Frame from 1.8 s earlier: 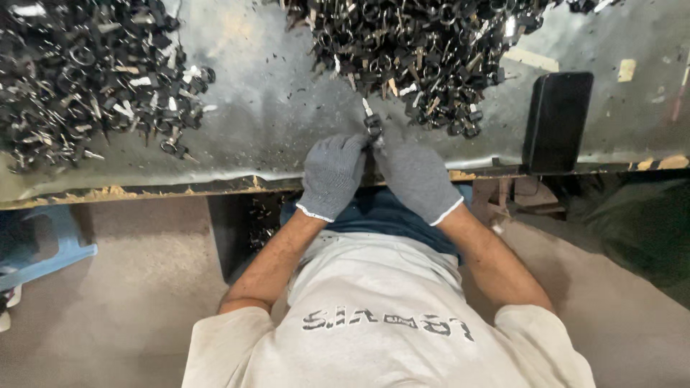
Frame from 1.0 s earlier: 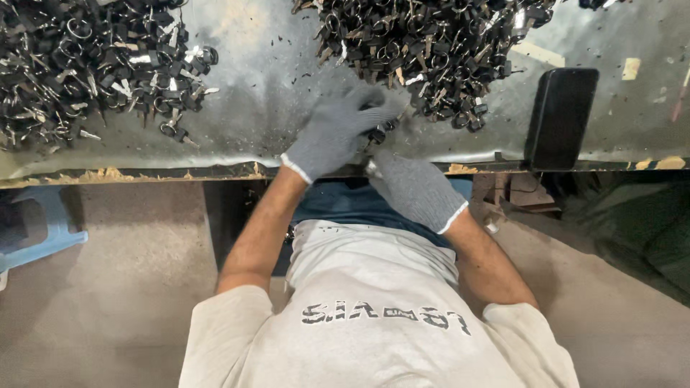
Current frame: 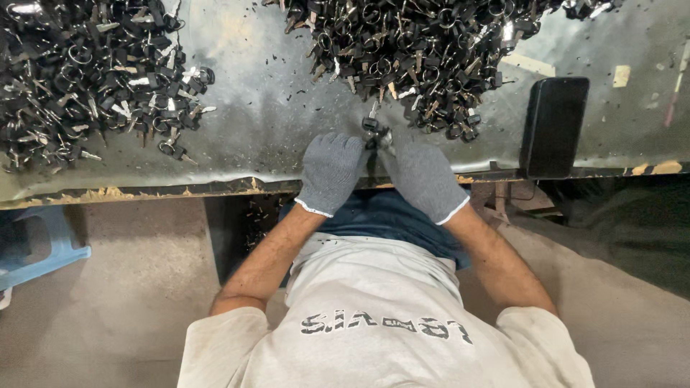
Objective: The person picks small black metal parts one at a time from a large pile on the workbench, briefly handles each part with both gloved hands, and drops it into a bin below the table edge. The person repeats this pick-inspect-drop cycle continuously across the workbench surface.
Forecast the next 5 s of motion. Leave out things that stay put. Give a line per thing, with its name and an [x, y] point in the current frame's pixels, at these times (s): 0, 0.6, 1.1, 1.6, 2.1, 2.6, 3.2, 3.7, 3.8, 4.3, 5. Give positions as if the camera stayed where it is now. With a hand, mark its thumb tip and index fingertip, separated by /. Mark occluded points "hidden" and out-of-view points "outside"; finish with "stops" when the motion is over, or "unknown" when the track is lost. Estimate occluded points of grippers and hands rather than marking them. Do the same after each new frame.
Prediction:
black-headed keys on a ring: [372, 129] [376, 135] [222, 96] stops
left hand: [364, 154]/[359, 147] [366, 162]/[357, 163] [361, 90]/[352, 80] [366, 149]/[360, 124] [360, 156]/[362, 142] [361, 153]/[364, 139] [352, 152]/[365, 129] [351, 150]/[364, 130] [351, 152]/[366, 130] [350, 147]/[357, 129] [362, 161]/[357, 163]
right hand: [380, 155]/[388, 123] [383, 164]/[391, 142] [380, 162]/[392, 133] [387, 169]/[397, 149] [384, 159]/[389, 151] [384, 152]/[391, 140] [372, 155]/[377, 142] [368, 156]/[376, 147] [372, 154]/[379, 144] [365, 152]/[373, 135] [375, 164]/[383, 153]

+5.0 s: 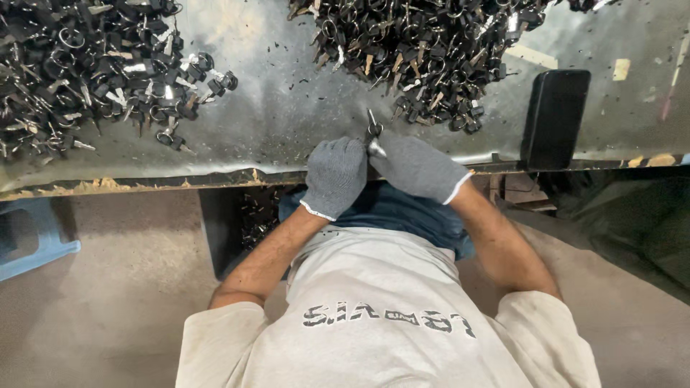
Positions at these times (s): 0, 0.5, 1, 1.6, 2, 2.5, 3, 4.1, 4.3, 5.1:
black-headed keys on a ring: [373, 129] [371, 133] [369, 121] [373, 121] [374, 122] [379, 137] [377, 135] [228, 74] stops
left hand: [362, 154]/[358, 155] [360, 150]/[349, 150] [364, 138]/[361, 123] [359, 148]/[361, 134] [358, 148]/[360, 121] [360, 150]/[357, 143] [364, 155]/[358, 153] [364, 151]/[367, 139] [364, 151]/[364, 140] [365, 141]/[368, 117]
right hand: [375, 157]/[383, 146] [388, 159]/[395, 140] [388, 155]/[405, 135] [382, 150]/[392, 140] [382, 150]/[390, 141] [386, 158]/[397, 132] [385, 156]/[390, 143] [385, 154]/[395, 140] [383, 151]/[393, 132] [385, 161]/[399, 140]

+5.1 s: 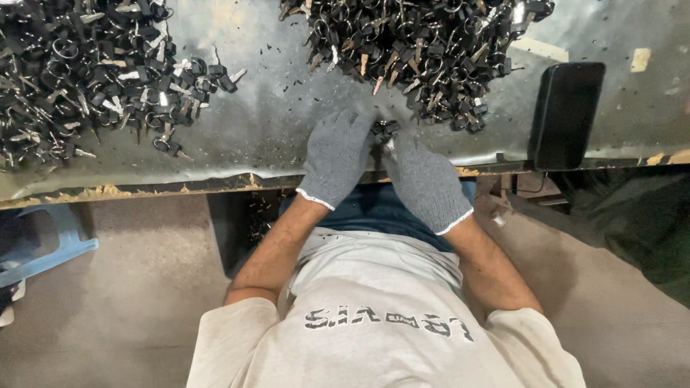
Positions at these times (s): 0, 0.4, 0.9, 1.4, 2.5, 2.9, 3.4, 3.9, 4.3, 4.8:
black-headed keys on a ring: hidden hidden hidden hidden [375, 118] [376, 128] [373, 123] [205, 106] stops
left hand: [366, 140]/[369, 116] [363, 143]/[362, 132] [366, 149]/[369, 133] [362, 145]/[365, 132] [364, 146]/[362, 116] [367, 151]/[363, 146] [359, 139]/[352, 140] [416, 125]/[426, 106] [364, 132]/[356, 106] [372, 140]/[370, 127]
right hand: [388, 161]/[402, 138] [379, 158]/[391, 140] [394, 151]/[397, 141] [389, 144]/[402, 135] [383, 138]/[396, 121] [391, 155]/[400, 145] [385, 148]/[395, 132] [468, 136]/[478, 109] [405, 114]/[427, 87] [386, 170]/[399, 144]

